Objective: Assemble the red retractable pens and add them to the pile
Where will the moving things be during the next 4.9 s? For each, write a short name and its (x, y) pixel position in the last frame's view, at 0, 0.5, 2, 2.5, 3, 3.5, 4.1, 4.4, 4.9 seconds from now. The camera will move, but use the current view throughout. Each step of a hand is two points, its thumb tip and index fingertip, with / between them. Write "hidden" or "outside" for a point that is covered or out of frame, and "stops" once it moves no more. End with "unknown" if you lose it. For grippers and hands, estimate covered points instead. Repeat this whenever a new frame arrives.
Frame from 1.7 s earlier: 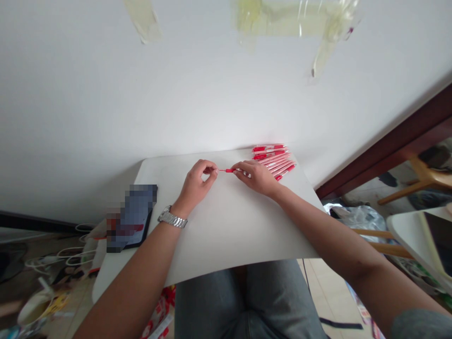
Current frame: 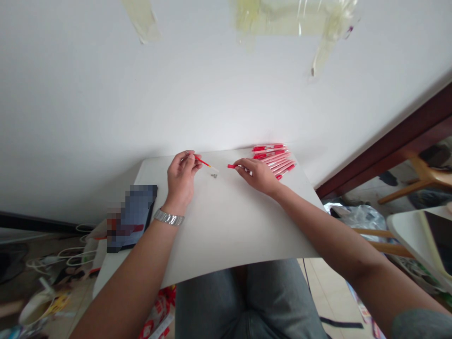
red ink refill: (206, 164) (200, 172) (202, 183) stops
red rubber pen grip: (232, 167) (231, 167) (230, 168) (230, 168) (230, 168) (228, 170) (225, 173) (224, 172) (221, 169)
left hand: (194, 155)/(194, 155) (198, 159)/(195, 158) (205, 173)/(204, 170) (202, 170)/(203, 169) (201, 164)/(204, 162) (217, 171)/(219, 166) (222, 175)/(224, 172) (221, 174)/(223, 172) (217, 171)/(217, 169)

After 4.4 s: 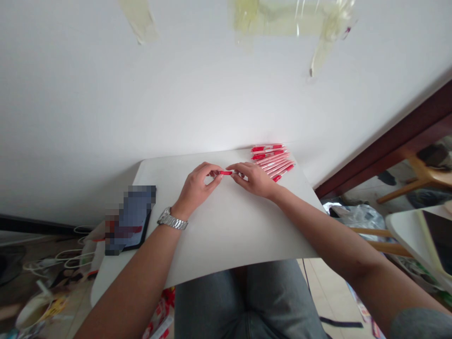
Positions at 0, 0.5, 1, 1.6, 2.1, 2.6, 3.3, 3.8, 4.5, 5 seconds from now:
red rubber pen grip: (224, 172) (220, 169) (209, 167) (193, 161) (196, 169) (197, 171) (200, 173) (200, 173) hidden hidden
left hand: (221, 175)/(223, 173) (216, 172)/(217, 169) (206, 168)/(205, 167) (197, 164)/(197, 161) (198, 170)/(197, 168) (200, 170)/(198, 170) (197, 167)/(197, 168) (203, 163)/(205, 160) (222, 175)/(222, 171) (217, 170)/(215, 169)

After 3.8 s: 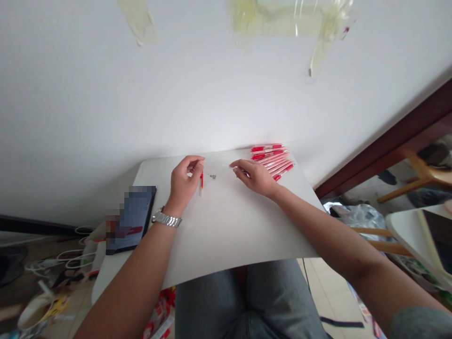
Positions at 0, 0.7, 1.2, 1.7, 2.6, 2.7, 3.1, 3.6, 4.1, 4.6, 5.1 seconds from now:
clear pen barrel with red clip: (244, 172) (240, 176) (239, 175) (237, 176) (236, 177) (236, 177) (236, 176) (236, 173) stops
left hand: (203, 163)/(204, 160) (221, 175)/(221, 171) (217, 170)/(215, 169) (221, 175)/(221, 170) (217, 172)/(212, 182) (217, 171)/(210, 183) (218, 173)/(216, 175) (219, 174)/(218, 175) (219, 174)/(217, 176) (219, 173)/(217, 176) (220, 175)/(222, 172)
right hand: (235, 170)/(231, 169) (232, 177)/(226, 174) (232, 176)/(227, 171) (232, 177)/(226, 175) (230, 178)/(229, 179) (230, 179)/(230, 180) (230, 178)/(229, 178) (233, 175)/(228, 175) stops

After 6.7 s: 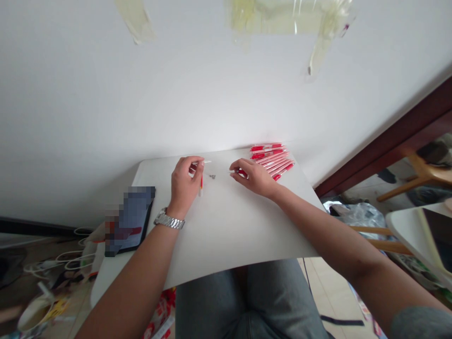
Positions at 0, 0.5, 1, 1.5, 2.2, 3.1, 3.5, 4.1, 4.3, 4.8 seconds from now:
clear pen front tube: (206, 162) (202, 161) (197, 164) (196, 168) hidden hidden hidden hidden hidden hidden
left hand: (203, 164)/(204, 161) (197, 163)/(200, 161) (192, 165)/(193, 163) (192, 169)/(195, 167) (191, 169)/(194, 166) (207, 167)/(210, 163) (223, 178)/(224, 173) (221, 175)/(223, 173) stops

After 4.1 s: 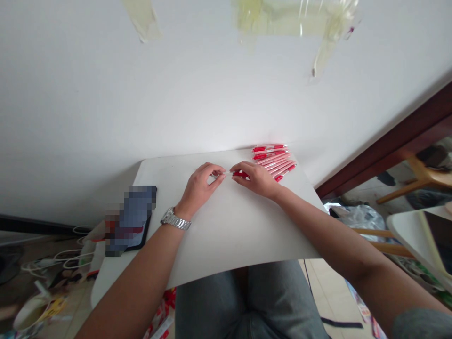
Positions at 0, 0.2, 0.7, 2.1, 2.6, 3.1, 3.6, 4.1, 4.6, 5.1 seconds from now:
left hand: (223, 175)/(225, 173) (221, 174)/(222, 172) (221, 175)/(222, 172) (211, 170)/(213, 169) (211, 170)/(213, 170) (208, 169)/(211, 169) (204, 167)/(207, 168) stops
right hand: (234, 178)/(231, 173) (236, 176)/(232, 172) (237, 173)/(233, 172) (239, 173)/(234, 172) stops

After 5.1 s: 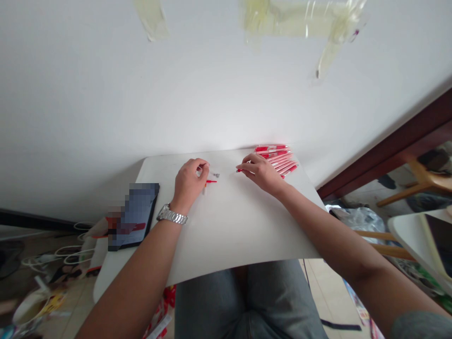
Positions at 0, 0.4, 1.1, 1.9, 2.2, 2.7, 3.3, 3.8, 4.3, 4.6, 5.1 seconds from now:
clear pen barrel with red clip: (239, 170) (239, 169) (241, 165) (243, 163) (243, 163) (242, 170) (236, 176) (233, 180) stops
left hand: (206, 166)/(209, 168) (206, 166)/(209, 168) (235, 188)/(239, 184) (245, 198)/(247, 197) (244, 198)/(246, 197) (240, 198)/(244, 197) (212, 174)/(213, 169) (210, 176)/(212, 172) (207, 171)/(210, 166) (195, 164)/(197, 164) (194, 165)/(194, 166)
right hand: (243, 170)/(235, 170) (243, 170)/(236, 169) (244, 166)/(242, 166) (247, 164)/(244, 164) (246, 164)/(244, 164) (242, 171)/(240, 170) (234, 178)/(232, 177) (232, 179)/(233, 181) (230, 180)/(232, 180) (231, 178)/(233, 177) (234, 174)/(234, 175)

